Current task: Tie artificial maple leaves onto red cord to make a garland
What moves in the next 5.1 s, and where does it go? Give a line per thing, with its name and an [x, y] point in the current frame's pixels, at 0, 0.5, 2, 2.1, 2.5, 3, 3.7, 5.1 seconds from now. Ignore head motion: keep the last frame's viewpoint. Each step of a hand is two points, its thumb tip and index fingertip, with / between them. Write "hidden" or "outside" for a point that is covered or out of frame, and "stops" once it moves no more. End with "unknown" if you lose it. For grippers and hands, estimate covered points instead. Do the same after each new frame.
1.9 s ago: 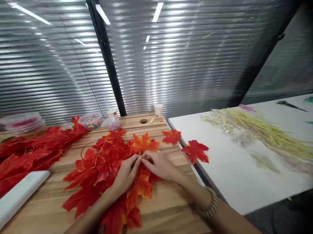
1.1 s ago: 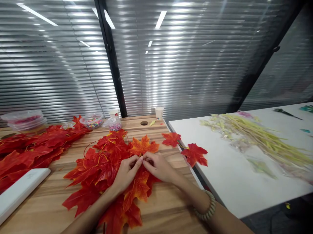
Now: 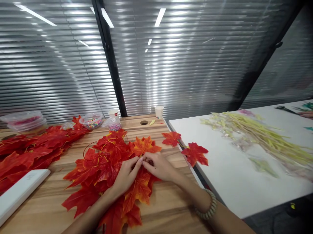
right hand: [144, 163]/[143, 165] [144, 163]/[145, 167] [144, 164]/[146, 168] [145, 163]/[146, 167] [145, 163]/[146, 167] [144, 163]/[146, 167] [146, 164]/[149, 169] [147, 164]/[149, 168]

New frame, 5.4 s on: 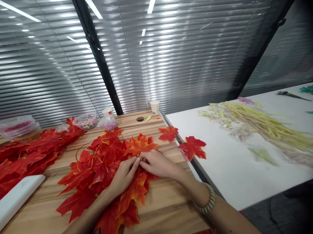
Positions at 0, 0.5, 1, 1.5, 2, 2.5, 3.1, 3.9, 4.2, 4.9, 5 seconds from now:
red maple leaf garland on cord: [102, 171] [101, 170] [99, 171] [96, 172] [94, 173] [94, 170] [94, 172] stops
orange-red artificial maple leaf: [135, 189] [135, 188] [134, 188] [134, 181] [135, 180] [136, 179] [137, 183] [135, 179] [136, 180] [136, 178] [135, 177]
left hand: [141, 161]/[141, 170] [139, 159]/[137, 168] [138, 160]/[139, 167] [132, 158]/[133, 148] [130, 159]/[131, 146] [130, 161]/[134, 156] [134, 162]/[137, 156] [130, 158]/[133, 153] [132, 160]/[135, 155] stops
right hand: [142, 162]/[145, 167] [141, 160]/[141, 164] [145, 148]/[143, 151] [139, 155]/[137, 157] [140, 160]/[133, 161] [142, 160]/[133, 159] [139, 161]/[133, 164] [140, 159]/[132, 159] stops

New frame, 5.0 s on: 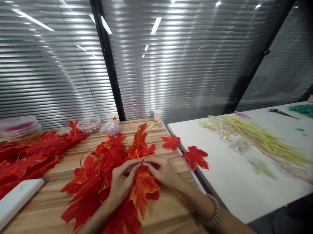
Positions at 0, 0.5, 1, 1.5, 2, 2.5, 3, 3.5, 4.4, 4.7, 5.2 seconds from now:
orange-red artificial maple leaf: [143, 185] [143, 186] [145, 187] [145, 187] [145, 188] stops
left hand: [140, 166]/[143, 162] [140, 168]/[143, 163] [140, 168]/[145, 163] [141, 169]/[146, 164] [142, 170]/[147, 164] [144, 171]/[148, 167] stops
right hand: [146, 165]/[140, 165] [145, 166]/[140, 166] [147, 166]/[142, 168] [147, 168]/[145, 172] [147, 168]/[145, 172] [147, 170]/[148, 176] [147, 170]/[150, 176] [148, 170]/[150, 176] [147, 170]/[153, 175] [148, 170]/[150, 174] [147, 170]/[149, 175]

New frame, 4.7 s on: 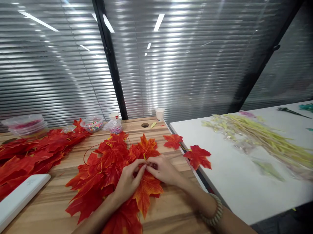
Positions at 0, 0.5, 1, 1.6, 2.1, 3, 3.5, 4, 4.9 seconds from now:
left hand: [145, 168]/[148, 164] [145, 167]/[149, 165] [145, 167]/[149, 164] [146, 168]/[150, 165] [146, 168]/[149, 166] [146, 170]/[150, 168] [146, 170]/[150, 169] stops

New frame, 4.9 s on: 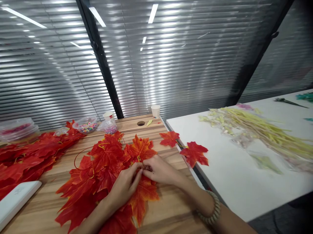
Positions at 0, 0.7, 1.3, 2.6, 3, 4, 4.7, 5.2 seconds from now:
red maple leaf garland on cord: [99, 177] [98, 177] [96, 176] [92, 176] [92, 173] [92, 173] [93, 172] [95, 172]
orange-red artificial maple leaf: [142, 193] [140, 186] [139, 191] [138, 186] [138, 180] [143, 179] [145, 177] [147, 177]
left hand: [142, 172]/[146, 172] [136, 165]/[136, 160] [136, 168]/[132, 159] [137, 163]/[132, 160] [135, 164]/[133, 156] [140, 163]/[137, 157] [140, 165]/[135, 156] [140, 166]/[137, 156]
right hand: [145, 171]/[148, 175] [141, 164]/[138, 167] [141, 169]/[139, 174] [139, 166]/[137, 167] [138, 166]/[135, 167] [142, 165]/[140, 167] [140, 167]/[139, 170] [148, 171]/[140, 171]

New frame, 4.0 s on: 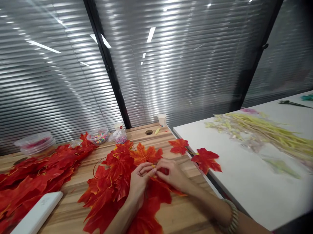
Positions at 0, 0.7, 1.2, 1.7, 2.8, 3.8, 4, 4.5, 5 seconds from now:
orange-red artificial maple leaf: [160, 187] [161, 184] [164, 184] [165, 184] [159, 196] [157, 195] [160, 196] [163, 195] [156, 188]
left hand: [156, 170]/[152, 165] [156, 172]/[149, 164] [156, 173]/[151, 163] [155, 177]/[153, 165] [156, 175]/[152, 164] [153, 181]/[155, 171] [150, 186]/[156, 169] [152, 181]/[153, 168] [150, 170]/[148, 162]
right hand: [157, 172]/[156, 174] [156, 175]/[155, 178] [164, 178]/[156, 178] unknown

